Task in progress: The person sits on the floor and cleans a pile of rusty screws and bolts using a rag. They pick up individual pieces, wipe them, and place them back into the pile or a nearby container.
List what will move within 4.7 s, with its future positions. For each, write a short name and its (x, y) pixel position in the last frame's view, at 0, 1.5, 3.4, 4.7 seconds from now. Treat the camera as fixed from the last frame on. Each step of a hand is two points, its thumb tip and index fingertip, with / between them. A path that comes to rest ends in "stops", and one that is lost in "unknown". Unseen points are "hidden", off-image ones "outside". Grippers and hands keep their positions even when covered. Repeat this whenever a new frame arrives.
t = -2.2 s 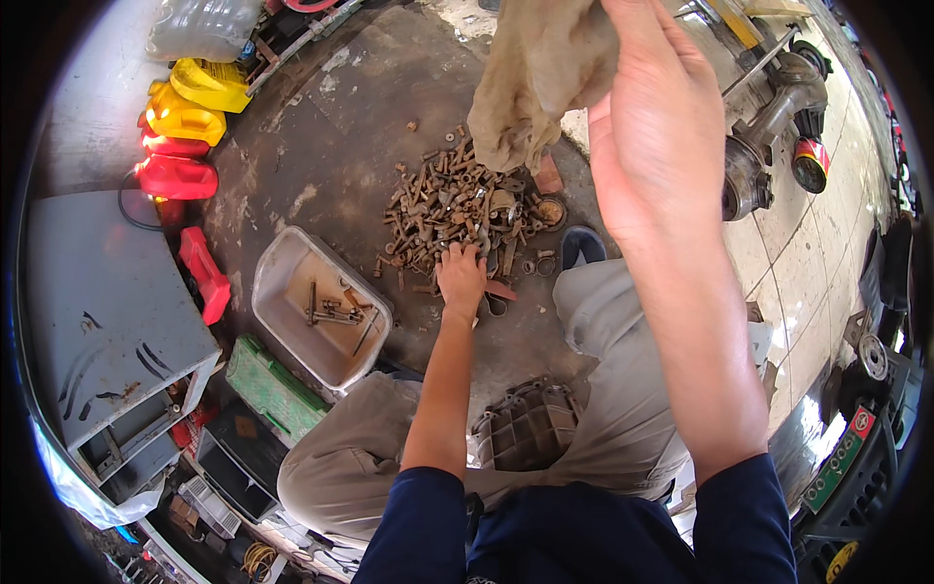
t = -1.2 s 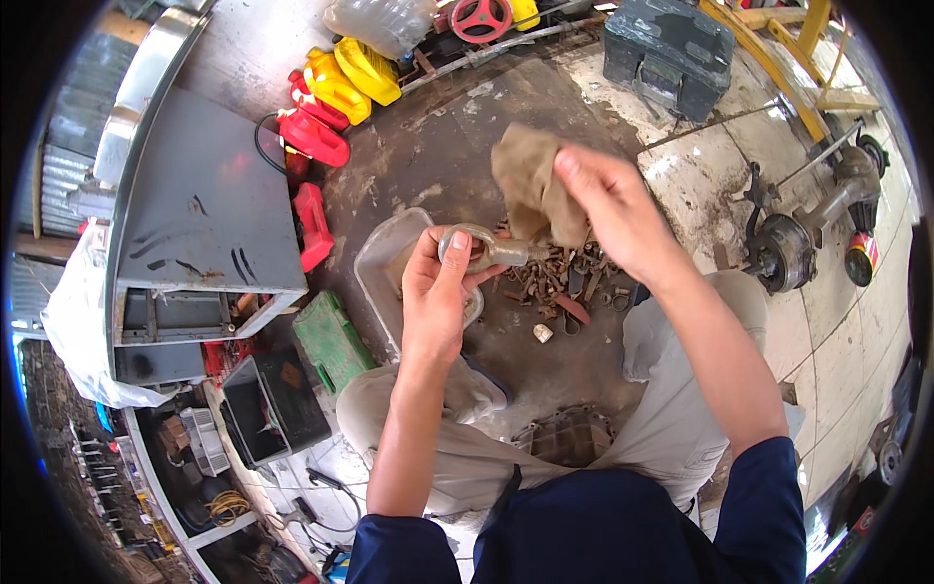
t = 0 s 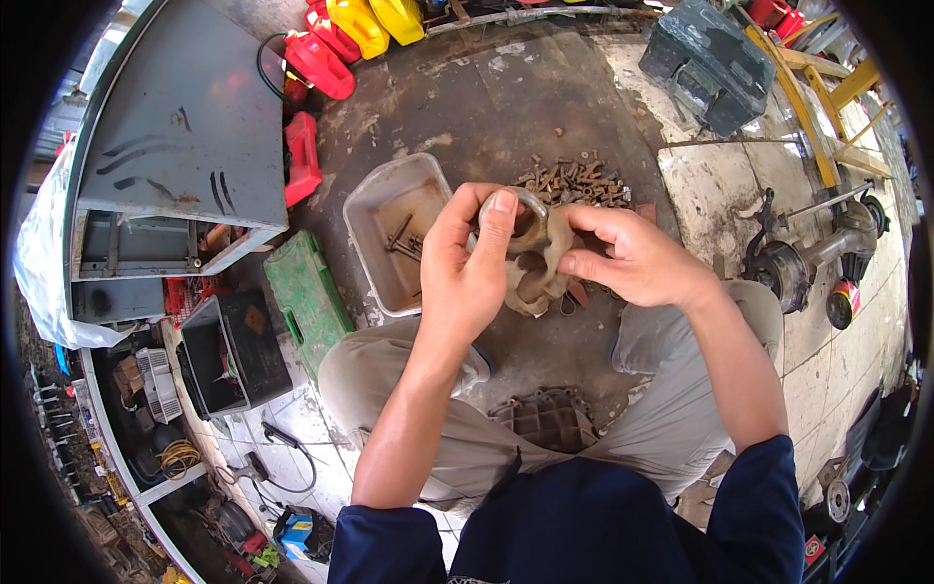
dirty brown rag: (537, 266) (558, 267) (582, 200) (577, 221)
metal eye bolt: (517, 220) (522, 199) (602, 209) (559, 215)
left hand: (508, 195)/(518, 209) (530, 215)/(503, 154) (583, 248)/(577, 217) (554, 224)/(548, 205)
right hand: (558, 260)/(534, 241) (567, 245)/(571, 199) (603, 201)/(605, 165) (588, 205)/(578, 178)

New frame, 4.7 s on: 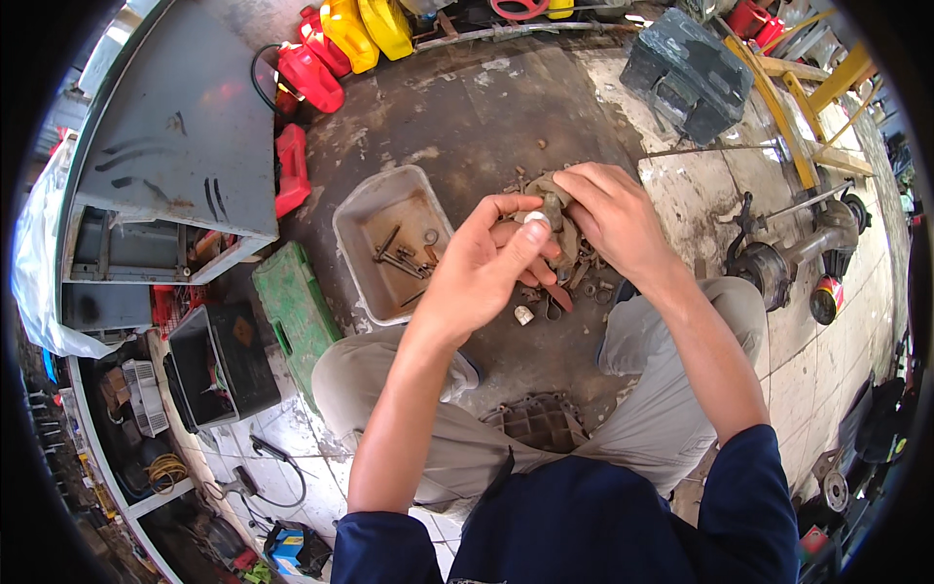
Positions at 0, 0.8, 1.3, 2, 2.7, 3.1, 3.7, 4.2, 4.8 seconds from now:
dirty brown rag: (562, 222) (555, 238) (553, 233) (557, 224) (569, 217) (577, 206) (657, 140) (703, 106) (672, 115)
metal eye bolt: (546, 216) (527, 219) (532, 203) (548, 205) (519, 200) (444, 257) (430, 238) (418, 246) (418, 246)
left hand: (542, 221)/(535, 207) (527, 220)/(531, 246) (509, 214)/(513, 220) (548, 239)/(534, 210) (517, 224)/(500, 210) (455, 265)/(446, 264) (464, 240)/(463, 232) (533, 258)/(535, 244) (528, 254)/(529, 239)
right hand: (572, 207)/(562, 182) (561, 222)/(546, 198) (554, 199)/(548, 178) (569, 198)/(567, 198) (603, 173)/(600, 176) (624, 149)/(643, 162) (759, 104)/(742, 105) (755, 103)/(739, 93) (743, 90)/(719, 84)

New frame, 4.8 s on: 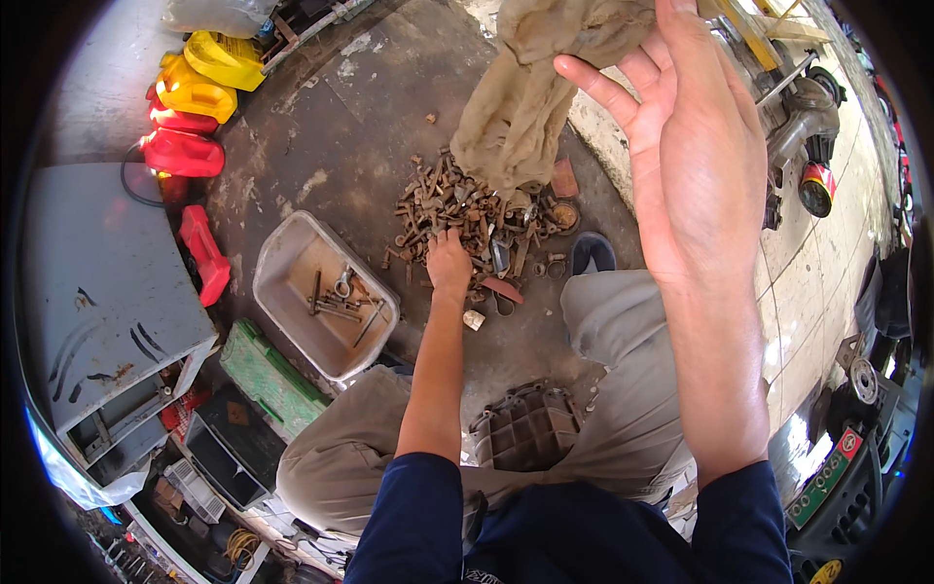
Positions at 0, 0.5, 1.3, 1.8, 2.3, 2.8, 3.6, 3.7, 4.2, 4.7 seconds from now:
dirty brown rag: (533, 85) (544, 53) (532, 64) (417, 285) (374, 337) (360, 343) (368, 358) (372, 362) (375, 358) (364, 345)
long rusty bolt: hidden hidden (411, 213) (303, 296) (334, 307) (339, 307) (391, 323) (392, 326) (394, 340) (377, 319)
left hand: (461, 247)/(456, 231) (449, 249)/(446, 241) (418, 231)/(420, 220) (330, 349)/(312, 302) (342, 369)/(284, 343) (344, 362)/(324, 353) (370, 383)/(329, 356) (371, 392)/(344, 355) (365, 405)/(332, 374) (379, 384)/(344, 396)
right hand: outside outside (620, 5)/(550, 12) (443, 296)/(405, 251) (382, 368)/(363, 342) (389, 377)/(346, 321) (380, 352)/(360, 330) (386, 350)/(361, 331) (392, 356)/(367, 333) (379, 341)/(369, 334)

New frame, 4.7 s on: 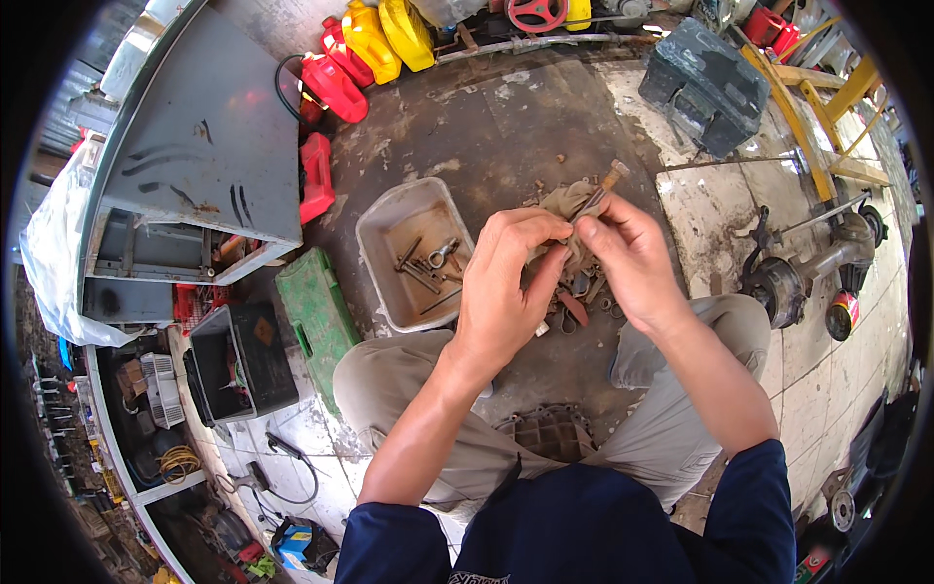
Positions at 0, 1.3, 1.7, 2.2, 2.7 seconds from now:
dirty brown rag: (569, 216) (549, 278) (543, 279) (571, 281) (576, 271)
long rusty bolt: (597, 196) (567, 250) (554, 244) (569, 253) (572, 236)
left hand: (561, 249)/(558, 229) (560, 313)/(560, 202) (560, 297)/(546, 201) (557, 311)/(566, 226) (561, 299)/(563, 222)
right hand: (586, 212)/(574, 212) (563, 279)/(564, 287) (554, 275)/(551, 283) (564, 260)/(562, 267) (562, 244)/(557, 252)

